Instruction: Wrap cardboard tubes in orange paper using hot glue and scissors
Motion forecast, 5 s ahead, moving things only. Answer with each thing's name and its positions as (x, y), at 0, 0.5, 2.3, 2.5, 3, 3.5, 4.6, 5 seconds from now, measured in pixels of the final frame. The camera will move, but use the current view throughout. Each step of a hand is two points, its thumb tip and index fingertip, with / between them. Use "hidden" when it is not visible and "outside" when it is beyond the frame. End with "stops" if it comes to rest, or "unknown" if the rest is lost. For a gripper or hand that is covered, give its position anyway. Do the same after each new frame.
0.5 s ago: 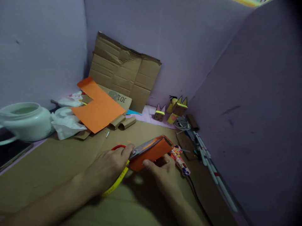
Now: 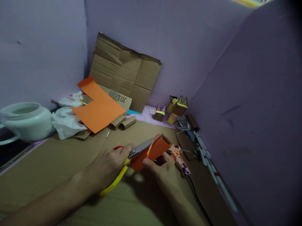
red and yellow scissors: (130, 156) (113, 135) (107, 139) stops
orange paper-wrapped tube: (151, 153) (153, 150) (170, 148) (158, 152) (148, 156) (151, 155) (104, 114) (106, 115)
short brown cardboard tube: (128, 123) (128, 123) (128, 123) (128, 123) (128, 123) (128, 123) (134, 124) (138, 121)
left hand: (121, 159)/(134, 151) (110, 140)/(113, 134) (92, 113)/(79, 105) (99, 122)/(96, 115) (143, 176)/(145, 146) (146, 153)/(150, 159) (94, 117)/(91, 117) (100, 119)/(94, 117)
right hand: (142, 160)/(145, 152) (154, 158)/(151, 142) (169, 142)/(170, 138) (163, 141)/(154, 140) (158, 148)/(154, 141) (155, 151)/(146, 147) (137, 116)/(138, 115) (133, 125)/(135, 118)

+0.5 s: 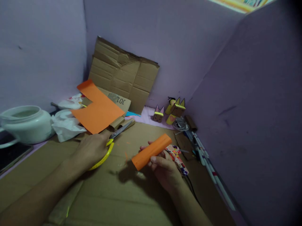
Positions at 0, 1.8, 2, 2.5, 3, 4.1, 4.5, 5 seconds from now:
red and yellow scissors: (112, 137) (105, 141) stops
orange paper-wrapped tube: (151, 151) (168, 148) (156, 153) (146, 157) (149, 156) (103, 116) (106, 117) (136, 133)
short brown cardboard tube: (128, 124) (128, 124) (128, 124) (128, 124) (128, 124) (133, 125) (137, 123) (150, 147)
left hand: (109, 141)/(112, 136) (91, 116)/(78, 108) (98, 124)/(95, 118) (142, 177)/(144, 147) (145, 154)/(149, 160) (93, 120)/(90, 120) (99, 121)/(94, 119) (131, 130)/(129, 125)
right hand: (152, 158)/(150, 143) (167, 142)/(168, 138) (161, 142)/(153, 142) (156, 149)/(152, 142) (153, 152)/(145, 148) (135, 117)/(137, 117) (132, 126)/(134, 119) (146, 150)/(143, 133)

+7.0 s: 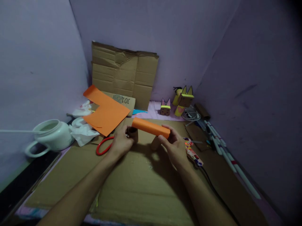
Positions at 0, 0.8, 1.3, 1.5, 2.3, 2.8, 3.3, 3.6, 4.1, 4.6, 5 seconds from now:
orange paper-wrapped tube: (151, 128) (146, 129) (146, 130) (146, 130) (146, 129) (146, 129) (148, 120) (144, 124) (141, 114) stops
short brown cardboard tube: (133, 134) (134, 135) (135, 136) (135, 137) (140, 138) (140, 139) (136, 137) (136, 137) (143, 137) (145, 140) (146, 141)
left hand: (135, 137)/(135, 131) (135, 139)/(134, 135) (136, 141)/(135, 136) (136, 141)/(135, 136) (141, 145)/(139, 141) (141, 146)/(139, 142) (139, 143)/(136, 138) (138, 144)/(136, 139) (144, 143)/(144, 137) (148, 140)/(147, 137) (148, 140)/(146, 141)
right hand: (159, 136)/(162, 126) (157, 137)/(157, 126) (157, 137)/(157, 126) (157, 137)/(156, 126) (157, 136)/(159, 124) (157, 138)/(158, 126) (161, 113)/(159, 119) (157, 115)/(157, 123) (150, 141)/(152, 135) (155, 137)/(152, 135) (153, 139)/(149, 136)

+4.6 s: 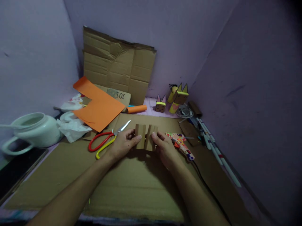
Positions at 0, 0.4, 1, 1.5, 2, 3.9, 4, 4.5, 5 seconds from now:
red and yellow scissors: (115, 134) (115, 134) (115, 134) (115, 134) (115, 134) hidden (124, 155) stops
short brown cardboard tube: (151, 138) (150, 139) (151, 138) (153, 140) (151, 141) (150, 141) (149, 142) (146, 147) (146, 147)
short brown cardboard tube: (140, 136) (141, 137) (141, 138) (143, 142) (143, 144) (127, 128) stops
left hand: (143, 136)/(142, 133) (143, 136)/(141, 137) (142, 148)/(143, 141) (146, 152)/(138, 151) (147, 153)/(138, 153) unknown
right hand: (151, 133)/(147, 131) (148, 134)/(145, 132) (148, 143)/(147, 132) (152, 145)/(145, 135) (151, 145)/(145, 135) (149, 148)/(144, 142) (148, 152)/(142, 144) (143, 155)/(139, 148) (143, 156)/(138, 146)

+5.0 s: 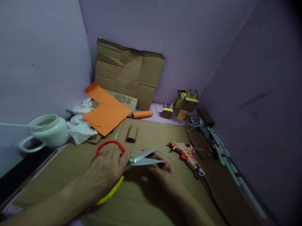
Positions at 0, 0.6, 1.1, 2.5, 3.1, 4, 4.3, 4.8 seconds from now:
red and yellow scissors: (129, 162) (129, 164) (125, 171) (121, 171) (121, 171) (115, 172) (116, 175) (118, 174)
short brown cardboard tube: (150, 158) (149, 159) (148, 166) (153, 163) (154, 159) (152, 162) (149, 165) (151, 162)
left hand: (117, 158)/(127, 152) (116, 163)/(126, 157) (116, 164)/(126, 159) (109, 168)/(121, 166) (107, 168)/(120, 164) (101, 175)/(115, 171) (100, 176)/(116, 172) (102, 177)/(116, 174)
right hand: (146, 166)/(141, 155) (145, 163)/(140, 155) (143, 190)/(141, 174) (139, 176)/(148, 170) (151, 168)/(150, 164) (142, 174)/(147, 167) (136, 178)/(144, 171) (138, 173)/(145, 167)

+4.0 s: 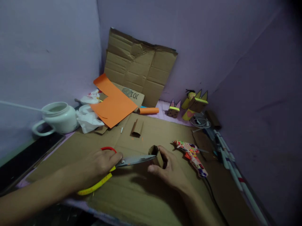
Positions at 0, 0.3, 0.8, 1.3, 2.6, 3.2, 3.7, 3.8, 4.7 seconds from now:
red and yellow scissors: (120, 163) (121, 165) (123, 165) (119, 166) (126, 163) (127, 165) (124, 165) (125, 164) (123, 166)
short brown cardboard tube: (157, 156) (154, 159) (155, 157) (153, 161) (156, 156) (157, 155) (154, 159) stops
right hand: (147, 167)/(152, 161) (140, 170)/(148, 164) (142, 166)/(149, 161) (142, 174)/(149, 166) (151, 163)/(148, 158) (151, 161)/(149, 154) (145, 168)/(147, 164) (147, 168)/(147, 164) (143, 172)/(148, 168)

